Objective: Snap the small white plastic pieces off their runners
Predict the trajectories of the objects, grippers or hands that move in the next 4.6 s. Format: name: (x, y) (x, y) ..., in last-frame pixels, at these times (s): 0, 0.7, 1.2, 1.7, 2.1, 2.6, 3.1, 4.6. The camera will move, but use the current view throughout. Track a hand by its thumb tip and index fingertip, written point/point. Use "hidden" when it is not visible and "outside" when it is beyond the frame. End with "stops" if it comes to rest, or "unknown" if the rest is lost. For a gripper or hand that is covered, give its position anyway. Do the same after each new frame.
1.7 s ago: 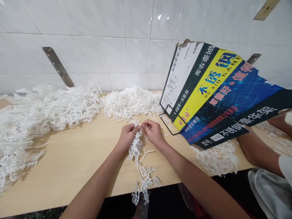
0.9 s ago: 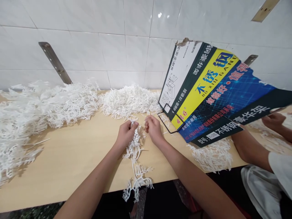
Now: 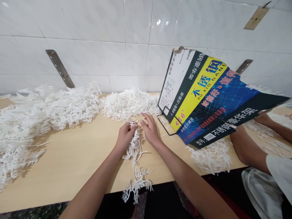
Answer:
white plastic branched runner: (135, 153) (137, 155) (137, 156) (136, 155) (136, 156) (135, 152) (135, 156) (129, 155)
left hand: (138, 123)/(133, 129) (142, 130)/(141, 125) (143, 128)/(141, 134) (139, 129)/(139, 135) (142, 130)/(141, 135) (141, 128)/(139, 133) (142, 130)/(141, 134) (132, 123)/(130, 126)
right hand: (142, 120)/(140, 114) (140, 122)/(140, 123) (160, 115)/(158, 117) (137, 125)/(137, 129) (143, 121)/(145, 129) (142, 121)/(138, 121) (143, 121)/(144, 128) (142, 125)/(139, 130)

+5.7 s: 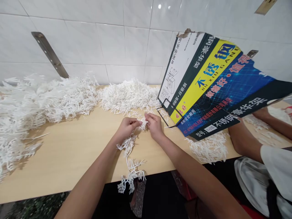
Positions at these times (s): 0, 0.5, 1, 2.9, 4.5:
white plastic branched runner: (129, 148) (129, 147) (130, 147) (130, 146) (131, 141)
left hand: (143, 123)/(136, 130) (140, 119)/(136, 125) (139, 121)/(134, 127) (138, 119)/(133, 124) (135, 117)/(133, 124)
right hand: (148, 110)/(151, 119) (138, 117)/(140, 122) (144, 112)/(142, 109) (145, 110)/(142, 111) unknown

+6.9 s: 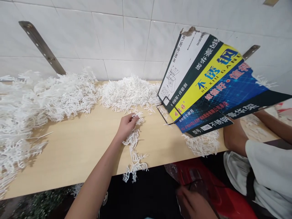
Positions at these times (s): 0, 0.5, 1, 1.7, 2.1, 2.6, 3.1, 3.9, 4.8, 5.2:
white plastic branched runner: (133, 143) (132, 143) (134, 141) (137, 143) (140, 143) (139, 142) (137, 142) (129, 140) (126, 128) (125, 133)
left hand: (139, 117)/(135, 123) (137, 116)/(135, 122) (134, 114)/(133, 120) (140, 116)/(138, 123) (141, 115)/(140, 121) (148, 117)/(141, 124) (145, 117)/(138, 123) (124, 112)/(123, 116) (107, 106)/(106, 113) (104, 106)/(105, 109)

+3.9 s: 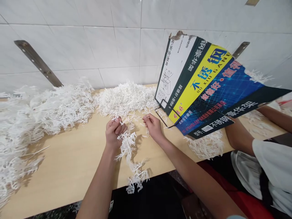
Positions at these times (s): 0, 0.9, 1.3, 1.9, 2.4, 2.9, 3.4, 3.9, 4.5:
white plastic branched runner: (128, 148) (125, 134) (124, 140) (129, 146) (129, 146) (128, 147) stops
left hand: (121, 119)/(121, 123) (103, 113)/(103, 120) (101, 114)/(102, 117) (137, 122)/(135, 121) (139, 124)/(131, 129) (137, 124)/(127, 129) (136, 126)/(128, 130) (135, 129)/(128, 132) (136, 128)/(126, 131)
right hand: (145, 115)/(144, 119) (143, 124)/(142, 127) (134, 126)/(133, 125) (137, 119)/(137, 121) (139, 118)/(140, 121) (137, 123)/(136, 123) (140, 120)/(142, 123) (137, 128)/(135, 129) (138, 127)/(138, 128)

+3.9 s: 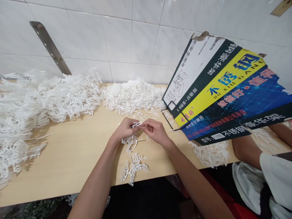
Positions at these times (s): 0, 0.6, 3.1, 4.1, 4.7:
left hand: (142, 127)/(134, 130) (144, 127)/(133, 128) (136, 119)/(130, 124) (137, 120)/(130, 125) (135, 115)/(134, 121)

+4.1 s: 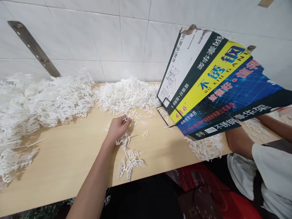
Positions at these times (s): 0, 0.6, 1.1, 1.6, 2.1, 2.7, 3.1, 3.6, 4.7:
white plastic branched runner: (125, 146) (127, 143) (128, 139) (137, 135) (126, 131) (127, 122) (131, 122) (126, 121) (129, 129)
left hand: (131, 119)/(125, 125) (129, 114)/(128, 120) (114, 110)/(121, 109) (137, 126)/(137, 114) (114, 106)/(122, 105) (125, 119)/(126, 116) (121, 120)/(123, 115) (122, 122)/(121, 112) (118, 123)/(119, 112)

